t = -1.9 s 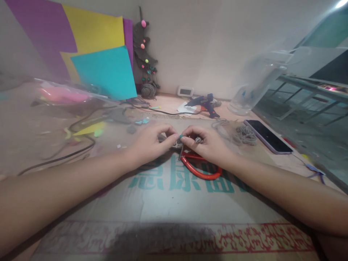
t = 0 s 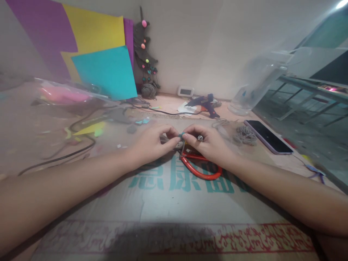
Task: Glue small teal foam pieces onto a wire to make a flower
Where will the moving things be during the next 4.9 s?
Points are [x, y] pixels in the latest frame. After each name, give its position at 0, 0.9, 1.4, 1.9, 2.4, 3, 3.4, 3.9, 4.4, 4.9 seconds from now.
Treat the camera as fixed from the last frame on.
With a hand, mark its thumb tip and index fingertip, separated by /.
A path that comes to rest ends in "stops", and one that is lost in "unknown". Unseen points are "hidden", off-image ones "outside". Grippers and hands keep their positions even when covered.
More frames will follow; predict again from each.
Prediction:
teal foam flower on wire: [181, 136] [182, 133] [179, 129] [174, 121] [172, 122] [172, 126] stops
left hand: [179, 140]/[176, 141] [179, 135]/[174, 139] [177, 131]/[173, 136] [173, 124]/[169, 129] [173, 124]/[168, 130] [172, 127]/[167, 133] [174, 128]/[168, 134] stops
right hand: [182, 136]/[183, 139] [183, 134]/[184, 140] [195, 122]/[198, 114] [193, 118]/[188, 127] [192, 127]/[185, 125] [202, 121]/[190, 122] [198, 127]/[187, 127] [202, 130]/[193, 132] [196, 125]/[187, 124] [181, 138]/[180, 126]

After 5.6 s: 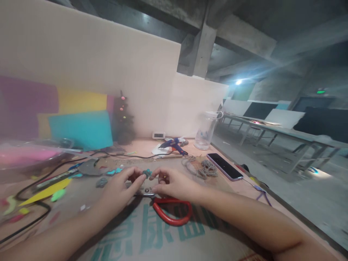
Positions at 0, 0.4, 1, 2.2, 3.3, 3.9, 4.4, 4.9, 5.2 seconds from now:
blue hot glue gun: [172, 144] [172, 144] [172, 144] [172, 144] [172, 143] [178, 149] [176, 173] [174, 176] [175, 175]
right hand: [150, 190]/[150, 182] [154, 179]/[149, 173] [149, 190]/[147, 170] [151, 186]/[147, 172] [171, 149]/[175, 148] [173, 155]/[174, 160] [169, 178]/[174, 179] [167, 181]/[175, 181] [168, 181]/[177, 181]

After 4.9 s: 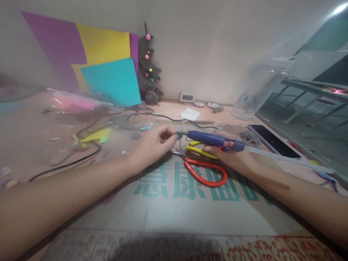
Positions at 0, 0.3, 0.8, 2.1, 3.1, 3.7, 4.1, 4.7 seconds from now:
blue hot glue gun: [214, 141] [215, 141] [214, 140] [215, 139] [214, 139] [232, 116] [222, 130] [217, 135]
right hand: [202, 145]/[210, 147] [201, 146]/[212, 148] [202, 145]/[212, 147] [202, 144]/[211, 146] [202, 145]/[210, 147] [221, 121]/[212, 125] [212, 132]/[214, 139] [206, 140]/[211, 140]

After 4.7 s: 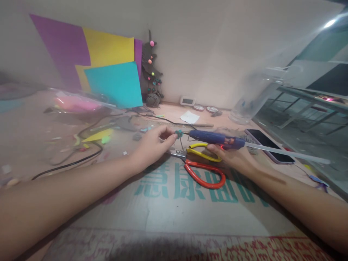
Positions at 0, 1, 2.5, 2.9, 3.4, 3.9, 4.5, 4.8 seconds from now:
teal foam flower on wire: [179, 133] [179, 133] [180, 134] [178, 132] [181, 135] [182, 138] stops
blue hot glue gun: [216, 138] [215, 139] [203, 110] stops
right hand: [205, 143]/[210, 143] [204, 143]/[213, 147] [206, 117]/[209, 119] [195, 133]/[190, 130] [190, 145]/[189, 146] [189, 145]/[188, 140] [190, 146]/[188, 144] [189, 147]/[189, 148]

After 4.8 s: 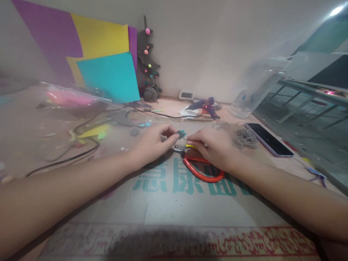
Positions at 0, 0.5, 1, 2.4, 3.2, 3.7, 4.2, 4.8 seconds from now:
left hand: [178, 136]/[174, 140] [180, 139]/[177, 143] [183, 141]/[185, 137] [184, 143]/[183, 145] [180, 139]/[184, 141] [182, 140]/[183, 139] [182, 139]/[181, 142] [181, 135]/[179, 140]
right hand: [188, 141]/[188, 143] [187, 132]/[190, 139] [186, 133]/[189, 138] stops

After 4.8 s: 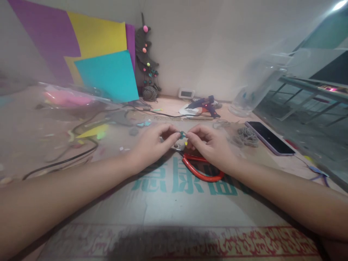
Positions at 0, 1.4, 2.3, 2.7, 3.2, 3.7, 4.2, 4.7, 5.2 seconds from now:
left hand: [180, 135]/[178, 140] [180, 136]/[179, 139] [179, 130]/[178, 133] [174, 126]/[169, 140] [177, 130]/[168, 135] [181, 133]/[179, 138] [179, 138]/[177, 141] [181, 140]/[178, 143] [183, 143]/[179, 142]

